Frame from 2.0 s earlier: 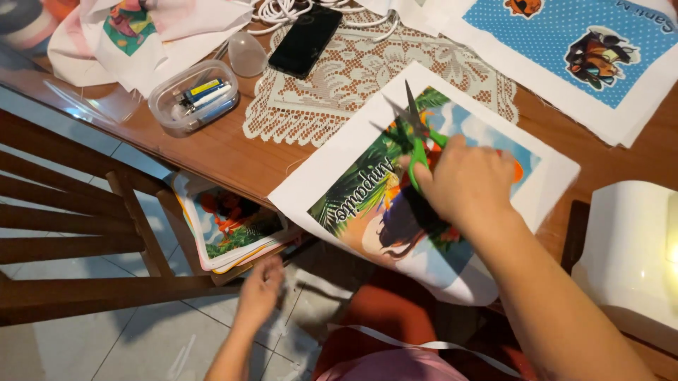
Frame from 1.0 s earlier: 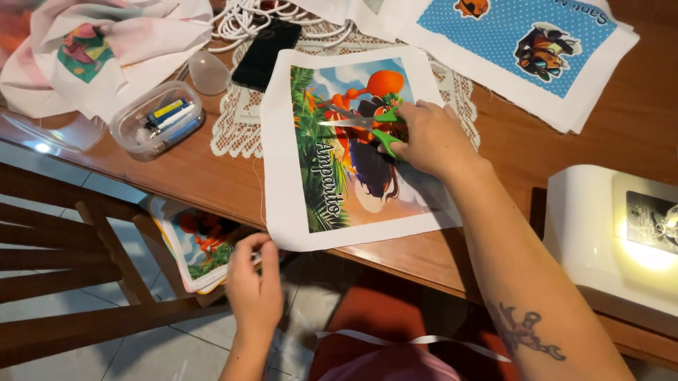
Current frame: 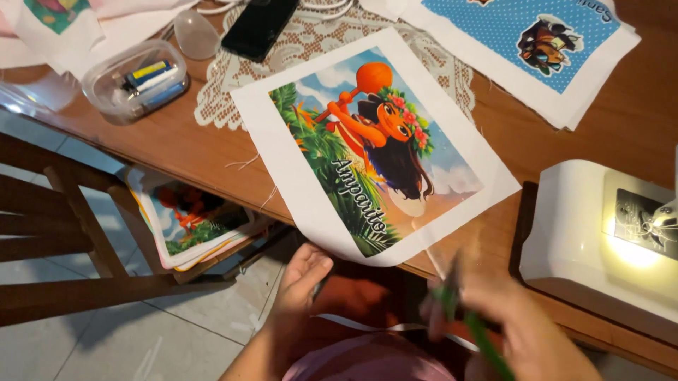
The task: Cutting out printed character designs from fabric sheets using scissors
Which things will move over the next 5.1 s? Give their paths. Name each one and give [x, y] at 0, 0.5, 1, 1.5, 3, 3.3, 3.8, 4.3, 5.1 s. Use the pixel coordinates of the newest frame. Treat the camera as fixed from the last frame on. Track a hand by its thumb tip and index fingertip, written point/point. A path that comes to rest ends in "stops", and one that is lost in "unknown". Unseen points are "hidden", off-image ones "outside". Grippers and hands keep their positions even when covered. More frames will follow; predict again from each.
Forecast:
green-handled scissors: [462, 309] [387, 329] [382, 327] [383, 331] [381, 328] [379, 327] [378, 322] [374, 319] [370, 315]
Moana "Amparito" printed fabric sheet: [373, 146] [372, 154] [373, 152] [372, 153] [377, 162] [375, 164] [378, 169] [379, 175] [378, 181]
left hand: [329, 261]/[333, 246] [346, 279]/[357, 267] [352, 283]/[357, 278] [355, 285]/[357, 282] [366, 312]/[363, 314] [363, 312]/[364, 316] [370, 321]/[362, 330] [378, 328]/[369, 335] [390, 341]/[396, 306]
right hand: [444, 359]/[420, 326] [368, 374]/[414, 372] [379, 356]/[407, 367] [371, 356]/[398, 373] [373, 352]/[403, 368] [372, 352]/[400, 367] [372, 347]/[409, 365] [366, 345]/[403, 361] [362, 341]/[397, 360]

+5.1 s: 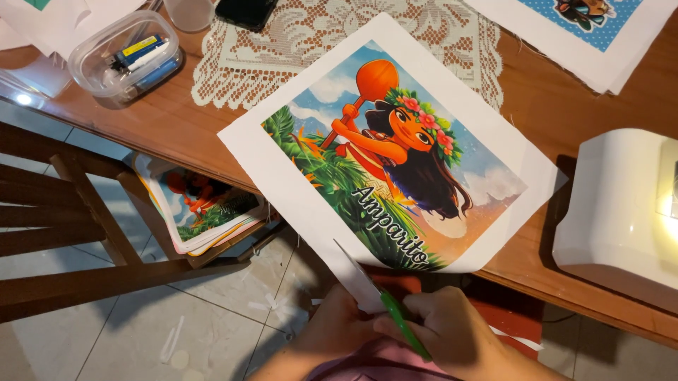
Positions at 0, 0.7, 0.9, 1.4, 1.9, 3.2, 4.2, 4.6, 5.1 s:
green-handled scissors: [385, 297] [379, 295] [371, 289] [367, 287] [361, 282] [343, 271] [315, 258] [315, 257] [302, 250]
Moana "Amparito" printed fabric sheet: [391, 156] [390, 161] [392, 164] [389, 167] [389, 169] [393, 174] [389, 178] stops
left hand: [406, 326]/[412, 288] [401, 332]/[406, 304] [402, 335]/[407, 311] [397, 335]/[400, 319] [399, 337]/[398, 328] [410, 334]/[400, 336] [414, 341]/[416, 322] [414, 338]/[415, 327] [417, 340]/[416, 318]
right hand: [376, 324]/[414, 342] [371, 321]/[405, 334] [363, 319]/[417, 323] [361, 314]/[414, 321] [356, 309]/[410, 313] [337, 299]/[388, 303] [303, 291]/[371, 286] [311, 286]/[365, 291] [292, 275]/[356, 279]

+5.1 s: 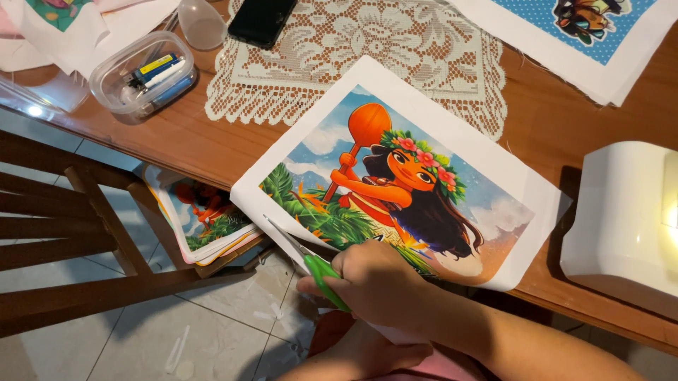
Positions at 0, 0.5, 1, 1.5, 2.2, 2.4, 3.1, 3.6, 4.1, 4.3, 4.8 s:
green-handled scissors: [309, 260] [297, 253] [289, 247] [281, 243] [264, 232] [267, 231] [293, 149] [371, 43] [397, 93] [425, 95] [490, 262]
Moana "Amparito" printed fabric sheet: [393, 190] [391, 192] [391, 193] [390, 195] [391, 197] [392, 199] [387, 185] [381, 147] [400, 135] stops
white fabric offcut strip: hidden [381, 323] [382, 320] [376, 315] [362, 306] [361, 305] [351, 284] [256, 269] hidden hidden hidden
left hand: [424, 350]/[422, 328] [429, 351]/[427, 300] [426, 347]/[427, 322] [426, 348]/[422, 336] [421, 350]/[412, 341] [422, 353]/[426, 329] [365, 305]/[366, 293] [261, 279]/[248, 278] [331, 250]/[362, 256] [341, 252]/[364, 256] [339, 247]/[356, 253]
right hand: [299, 286]/[362, 290] [281, 275]/[353, 270] [273, 273]/[342, 276] [263, 268]/[335, 265] [246, 254]/[320, 264] [252, 249]/[316, 262] [278, 192]/[315, 191] [351, 79]/[386, 72] [393, 123]/[430, 123] [412, 124]/[444, 119] [501, 313]/[475, 311]

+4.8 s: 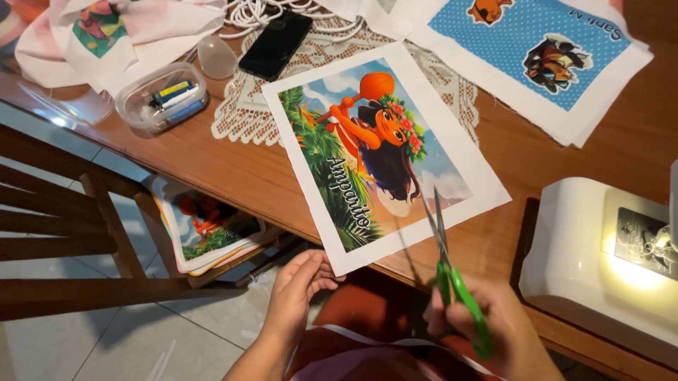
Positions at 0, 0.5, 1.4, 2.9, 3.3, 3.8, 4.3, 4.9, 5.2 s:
green-handled scissors: [446, 269] [489, 273] [424, 326] [399, 334] [388, 334] [388, 335] stops
Moana "Amparito" printed fabric sheet: [378, 153] [354, 166] [405, 184] [391, 162] stops
left hand: [319, 254]/[335, 262] [272, 254]/[274, 252] [431, 221]/[456, 178] [354, 279]/[364, 276] [360, 286]/[372, 278] [363, 288]/[373, 286] [364, 293]/[374, 287] [365, 294]/[372, 294] [370, 298]/[377, 291]
right hand: [450, 313]/[433, 316] [464, 313]/[460, 261] [423, 348]/[398, 332] [392, 361]/[409, 377] [378, 364]/[405, 378] [378, 362]/outside [381, 365]/outside stops

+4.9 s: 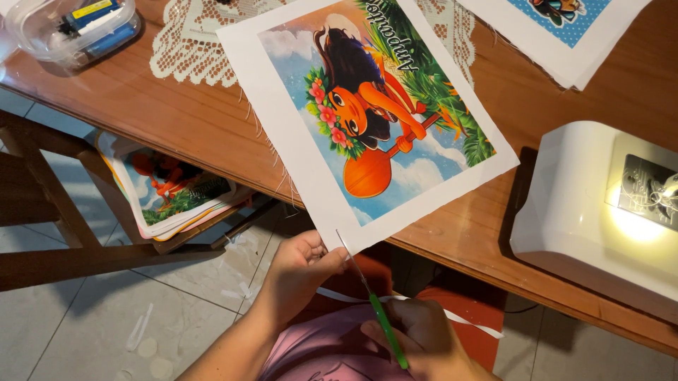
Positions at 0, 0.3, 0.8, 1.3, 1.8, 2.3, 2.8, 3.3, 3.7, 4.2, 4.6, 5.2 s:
green-handled scissors: [373, 297] [374, 296] [373, 296] [369, 290] [369, 286] [367, 286] [364, 282] [358, 277] [356, 274] [356, 274] [351, 270] [342, 266]
Moana "Amparito" printed fabric sheet: [371, 106] [373, 106] [374, 113] [374, 121] [378, 127] [378, 128] [377, 131] [377, 137] [379, 141] [380, 144] [380, 146] [376, 150]
left hand: [345, 253]/[353, 253] [351, 257]/[358, 249] [354, 265]/[358, 269] [358, 279]/[368, 275] [362, 290]/[364, 291] [372, 290]/[388, 275] [369, 293]/[377, 289] [370, 302]/[372, 301] [376, 305]/[385, 299] [381, 307]/[391, 312] [384, 302]/[394, 304] [383, 302]/[393, 298]
right hand: [364, 324]/[376, 339] [365, 321]/[375, 343] [364, 323]/[379, 341] [360, 314]/[393, 337] [359, 315]/[387, 330] [357, 313]/[392, 330] [356, 310]/[396, 326] [351, 302]/[397, 316] [344, 302]/[401, 311] [345, 299]/[397, 315] [341, 294]/[398, 307] [331, 294]/[386, 307]

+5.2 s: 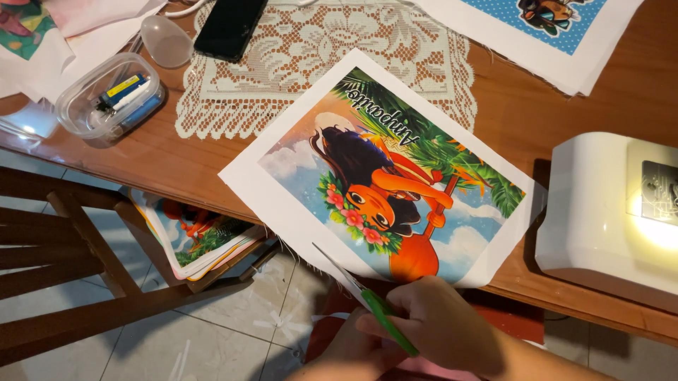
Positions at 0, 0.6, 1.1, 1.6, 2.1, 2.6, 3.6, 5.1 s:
green-handled scissors: [367, 295] [368, 304] [356, 297] [353, 297] [348, 293] [336, 286] [316, 280] [289, 265]
Moana "Amparito" printed fabric sheet: [387, 180] [385, 183] [385, 187] [385, 188] [384, 190] [384, 191] [379, 192] [378, 200]
left hand: [411, 330]/[422, 324] [325, 276]/[335, 273] [333, 282]/[342, 296] [336, 284]/[341, 300] [335, 285]/[341, 298] [336, 285]/[341, 299] [331, 299]/[336, 302] [333, 305]/[340, 315]
right hand: [359, 325]/[415, 334] [362, 333]/[408, 343] [349, 328]/[395, 340] [345, 326]/[382, 336] [343, 323]/[364, 322] [330, 316]/[383, 326] [311, 309]/[369, 312] [273, 292]/[346, 291]

